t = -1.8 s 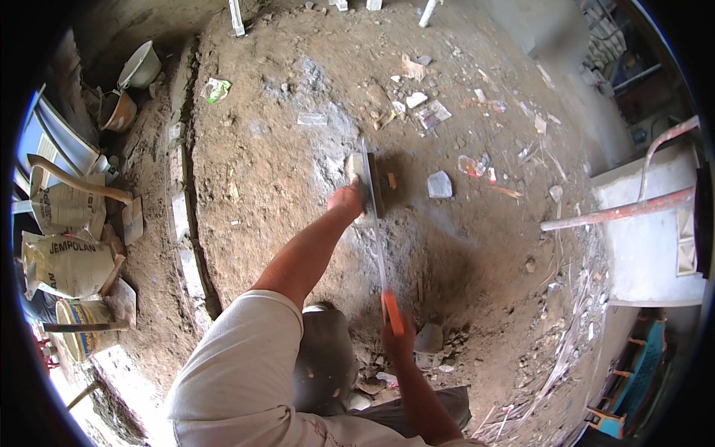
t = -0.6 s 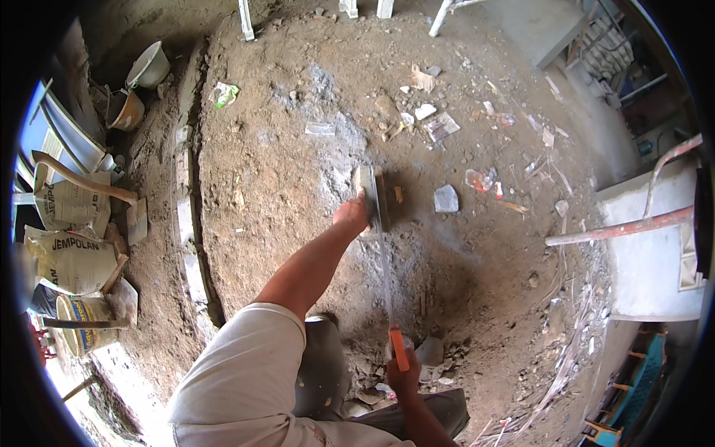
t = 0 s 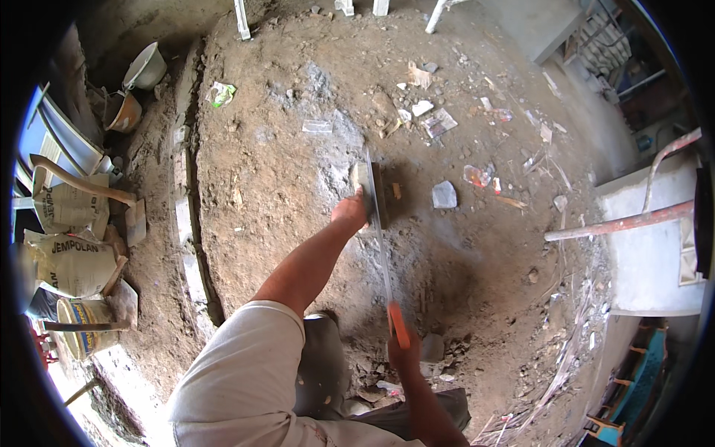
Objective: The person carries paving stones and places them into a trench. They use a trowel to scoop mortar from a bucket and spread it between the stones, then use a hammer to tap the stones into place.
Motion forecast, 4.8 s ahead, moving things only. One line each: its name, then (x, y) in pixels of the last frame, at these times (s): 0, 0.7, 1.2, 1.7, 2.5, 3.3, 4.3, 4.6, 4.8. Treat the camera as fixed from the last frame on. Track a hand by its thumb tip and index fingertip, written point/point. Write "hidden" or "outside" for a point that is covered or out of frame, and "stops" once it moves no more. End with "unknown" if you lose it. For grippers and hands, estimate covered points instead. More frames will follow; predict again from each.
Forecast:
hand saw with orange handle: (383, 257) (376, 214) (376, 210) (375, 204) (387, 273) (382, 247) (388, 273) (378, 223) (390, 275)
right hand: (391, 331)/(397, 325) (386, 290)/(392, 281) (385, 287)/(390, 281) (386, 282)/(390, 277) (398, 345)/(402, 337) (392, 323)/(396, 313) (398, 341)/(401, 336) (393, 296)/(396, 293) (398, 341)/(401, 336)

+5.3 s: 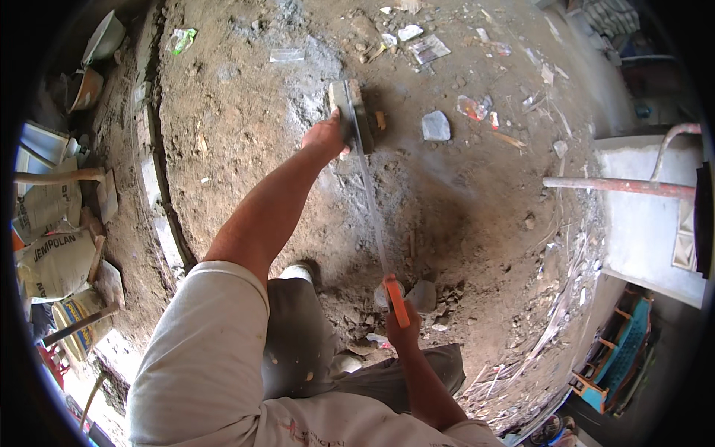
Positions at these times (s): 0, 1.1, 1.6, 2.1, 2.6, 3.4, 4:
hand saw with orange handle: (377, 223) (369, 187) (369, 185) (368, 184) (389, 267) (419, 268) (426, 247)
grey concrete brick: (351, 116) (352, 115) (350, 115) (350, 116) (349, 119) (366, 146) (357, 137)
left hand: (345, 151)/(333, 109) (346, 147)/(334, 109) (344, 144)/(334, 107) (345, 149)/(333, 109) (346, 143)/(334, 104) (359, 146)/(358, 118) (353, 153)/(349, 117)
right hand: (391, 300)/(395, 296) (387, 265)/(390, 255) (387, 267)/(390, 259) (386, 264)/(390, 259) (416, 370)/(422, 368) (418, 356)/(420, 351) (415, 349)/(422, 343)

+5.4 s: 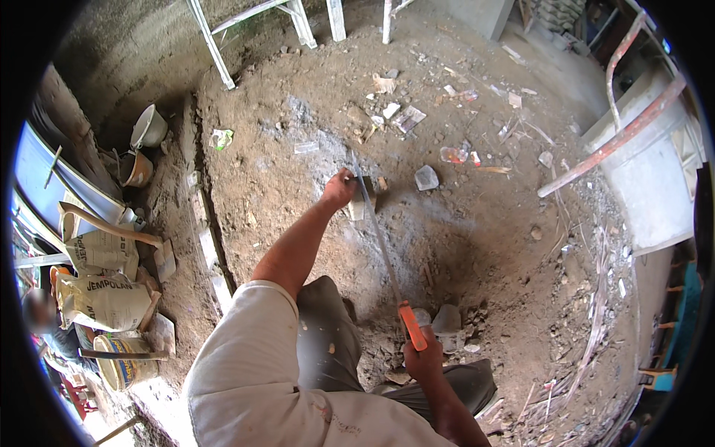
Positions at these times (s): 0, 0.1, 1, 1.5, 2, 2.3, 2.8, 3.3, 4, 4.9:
hand saw with orange handle: (387, 259) (392, 260) (379, 243) (386, 255) (392, 265) (378, 237) (373, 221) (382, 235) (380, 246) (377, 242)
right hand: (410, 343)/(416, 338) (412, 342)/(418, 337) (403, 332)/(410, 323) (408, 337)/(415, 330) (413, 349)/(420, 337) (405, 326)/(410, 310) (397, 292)/(404, 283) (407, 311)/(414, 295) (404, 325)/(410, 310) (402, 320)/(408, 300)

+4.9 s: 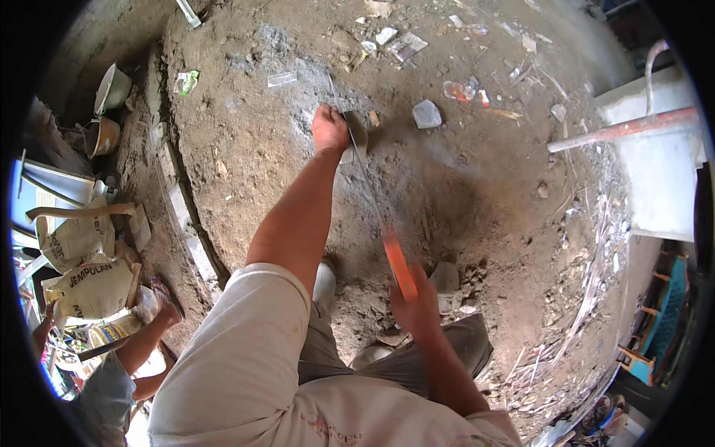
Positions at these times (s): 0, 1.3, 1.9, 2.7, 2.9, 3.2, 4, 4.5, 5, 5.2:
hand saw with orange handle: (373, 196) (375, 182) (392, 238) (384, 216) (388, 205) (386, 223) (379, 207) (386, 227) (392, 232) (375, 180)
right hand: (401, 293)/(409, 270) (400, 272)/(407, 255) (412, 312)/(417, 292) (405, 301)/(410, 280) (404, 278)/(410, 258) (401, 307)/(406, 285) (394, 288)/(401, 266) (398, 302)/(405, 279) (408, 307)/(411, 286) (391, 263)/(397, 244)

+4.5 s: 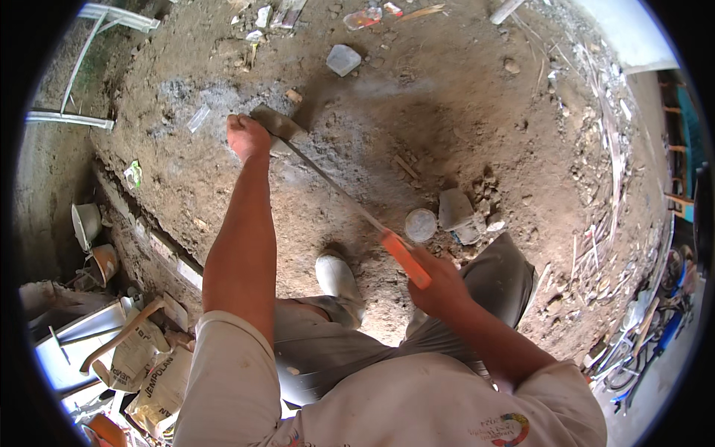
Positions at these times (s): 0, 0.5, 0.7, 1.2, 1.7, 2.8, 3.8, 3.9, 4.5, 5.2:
hand saw with orange handle: (349, 199) (358, 199) (312, 159) (326, 178) (353, 197) (333, 170) (322, 162) (317, 160) (345, 187) (325, 165)
left hand: (242, 115)/(247, 121) (243, 114)/(247, 120) (248, 109)/(251, 113) (242, 112)/(244, 116) (242, 111)/(246, 119) (243, 104)/(244, 111) (280, 101)/(258, 87) (277, 104)/(254, 89) (264, 102)/(243, 88) (267, 97)/(247, 84)
right hand: (401, 266)/(396, 240) (415, 267)/(407, 244) (376, 230)/(371, 208) (385, 246)/(375, 218) (403, 263)/(400, 240) (394, 242)/(390, 215) (380, 227)/(369, 201) (379, 229)/(367, 204) (403, 260)/(391, 227) (382, 231)/(378, 208)

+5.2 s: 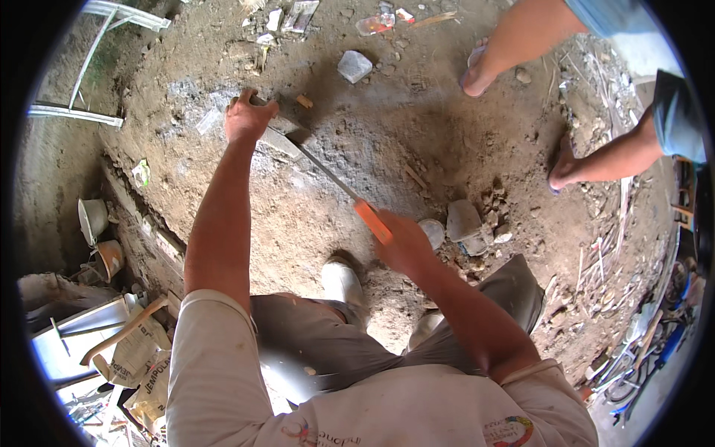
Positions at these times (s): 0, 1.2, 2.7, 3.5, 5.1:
hand saw with orange handle: (328, 174) (338, 180) (370, 210) (440, 271) hidden
grey concrete brick: (278, 127) (271, 121) (260, 143) (381, 384) hidden
grey concrete brick half: hidden hidden (266, 166) (375, 329) (499, 419)
left hand: (270, 104)/(250, 91) (261, 97)/(248, 89) (254, 152)/(229, 138) outside/(271, 384) (329, 205)/(329, 9)
right hand: (386, 243)/(381, 219) (400, 246)/(397, 231) (437, 287)/(434, 269) outside/(406, 371) outside

